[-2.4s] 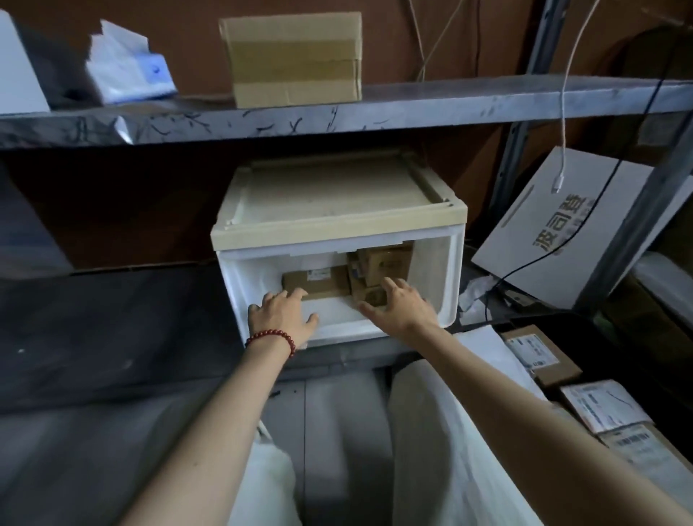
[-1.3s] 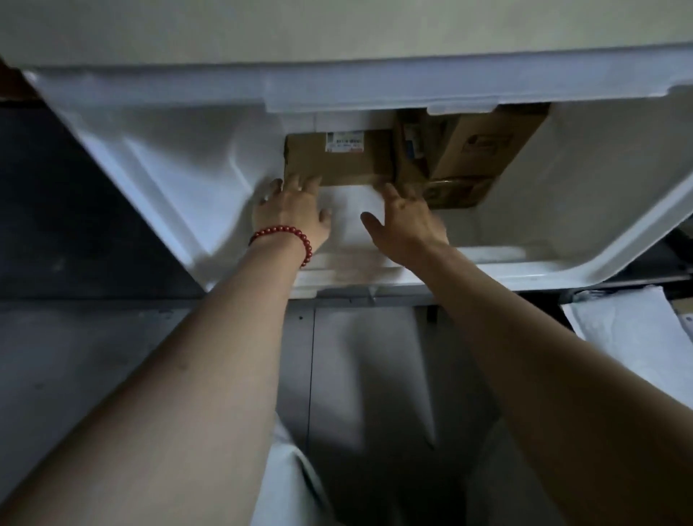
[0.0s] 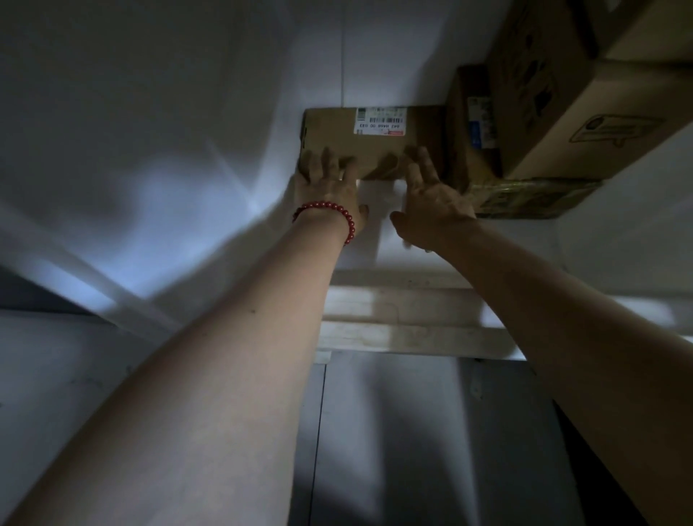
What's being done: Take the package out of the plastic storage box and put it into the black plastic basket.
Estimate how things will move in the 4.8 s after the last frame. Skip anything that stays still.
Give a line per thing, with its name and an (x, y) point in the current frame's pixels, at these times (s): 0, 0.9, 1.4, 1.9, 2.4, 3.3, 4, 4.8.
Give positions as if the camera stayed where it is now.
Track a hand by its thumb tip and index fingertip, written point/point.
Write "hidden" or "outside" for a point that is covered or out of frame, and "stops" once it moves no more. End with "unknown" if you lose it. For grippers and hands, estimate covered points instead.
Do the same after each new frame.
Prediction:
flat brown cardboard box: (374, 142) (374, 185) (374, 203) (380, 204) (413, 229) hidden outside (533, 451)
left hand: (365, 200)/(349, 148) (390, 231)/(357, 153) (378, 251)/(359, 173) (387, 252)/(361, 157) (426, 319)/(385, 136) unknown
right hand: (399, 211)/(411, 152) (388, 240)/(410, 172) (405, 242)/(400, 177) (421, 249)/(407, 153) (495, 312)/(468, 142) unknown

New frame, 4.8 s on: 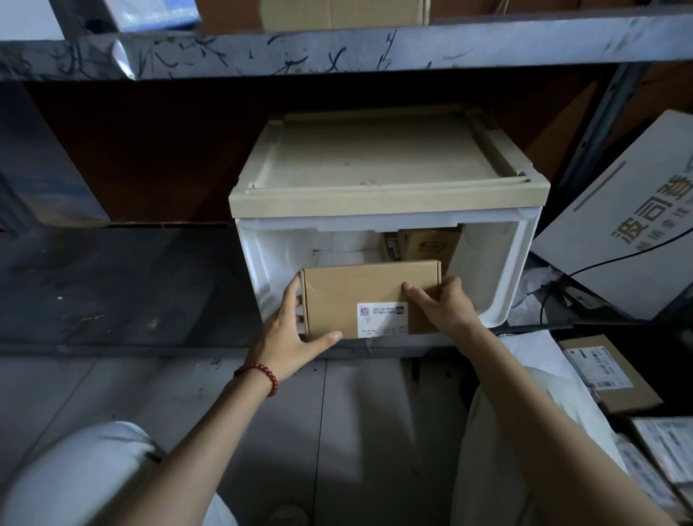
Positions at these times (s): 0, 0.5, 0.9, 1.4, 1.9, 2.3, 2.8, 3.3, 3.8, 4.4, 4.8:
flat brown cardboard box: (371, 299) (477, 306) (618, 346) outside outside outside hidden hidden hidden hidden hidden
left hand: (341, 335)/(299, 269) (438, 292)/(411, 279) (577, 311)/(552, 304) outside outside outside (557, 386)/(550, 358) (390, 306)/(380, 280) (367, 292)/(357, 267) (392, 248)/(385, 220) (415, 239)/(408, 210)
right hand: (406, 283)/(433, 283) (510, 308)/(542, 291) (672, 359)/outside outside outside outside (677, 463)/outside (418, 307)/(445, 281) (416, 276)/(448, 262) (424, 249)/(459, 226) (431, 248)/(466, 218)

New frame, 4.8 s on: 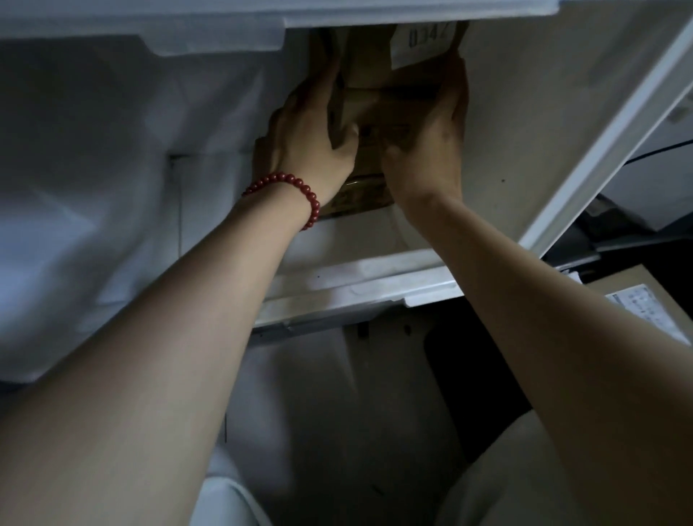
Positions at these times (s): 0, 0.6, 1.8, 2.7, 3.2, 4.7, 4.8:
taped box with handwritten, blue-marked label: (392, 56) (348, 61) (222, 355) (160, 440) (133, 512) outside outside
left hand: (353, 117)/(332, 39) (323, 77)/(292, 49) (190, 315)/(163, 293) (170, 480)/(95, 396) outside/(40, 401) outside outside
right hand: (386, 135)/(459, 58) (392, 73)/(405, 53) (293, 296)/(321, 273) (285, 402)/(291, 351) (306, 469)/(308, 426) (304, 384)/(270, 366) (300, 379)/(286, 361)

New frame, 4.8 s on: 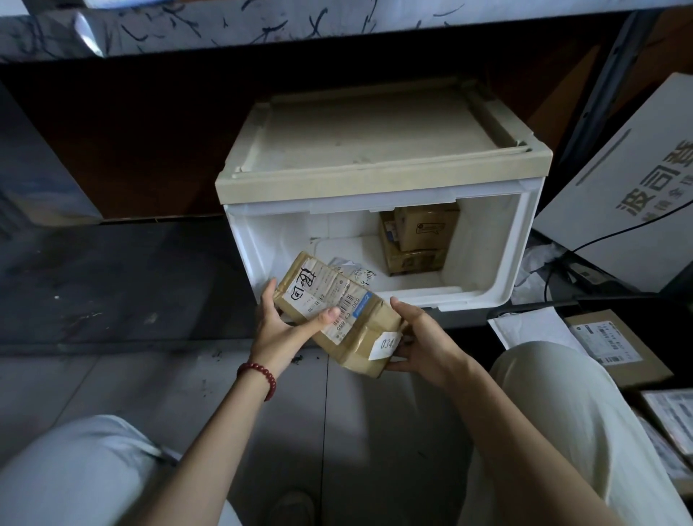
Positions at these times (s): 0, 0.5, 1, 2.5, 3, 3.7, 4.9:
taped box with handwritten, blue-marked label: (341, 314) (340, 318) (375, 291) outside outside outside outside
small brown box with white label: (674, 418) (674, 418) (674, 418) (674, 418) (674, 418) (674, 418) outside
left hand: (336, 316)/(279, 275) (312, 292)/(299, 298) (347, 301)/(314, 277) outside (665, 313)/(664, 280) outside outside/(689, 367)
right hand: (387, 302)/(379, 310) (393, 289)/(383, 292) (409, 273)/(416, 272) outside outside outside outside

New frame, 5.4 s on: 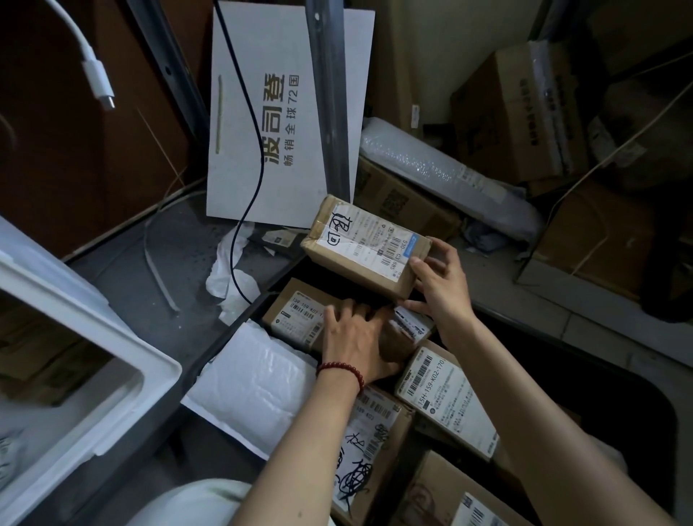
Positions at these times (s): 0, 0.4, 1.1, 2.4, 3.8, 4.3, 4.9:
taped box with handwritten, blue-marked label: (366, 246) (368, 247) (362, 272) (358, 360) stops
small brown box with white label: (401, 330) (385, 334) (363, 336) (370, 325) stops
left hand: (403, 358)/(391, 304) (399, 369)/(365, 303) (383, 348)/(355, 289) outside outside outside outside
right hand: (414, 257)/(426, 238) (417, 259)/(428, 241) (404, 275)/(415, 260) outside/(28, 402) outside outside/(17, 420) outside/(3, 445)

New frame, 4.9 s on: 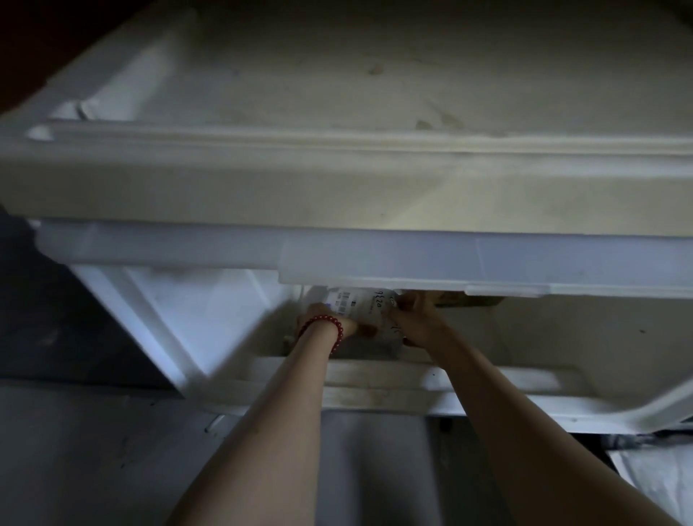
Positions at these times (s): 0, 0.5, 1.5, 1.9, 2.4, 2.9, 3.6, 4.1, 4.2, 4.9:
crumpled white plastic mailer: (357, 314) (391, 302) hidden hidden hidden hidden hidden hidden hidden hidden
left hand: (378, 323)/(342, 316) (405, 322)/(359, 287) unknown
right hand: (384, 309)/(385, 306) (411, 296)/(450, 289) outside outside outside unknown

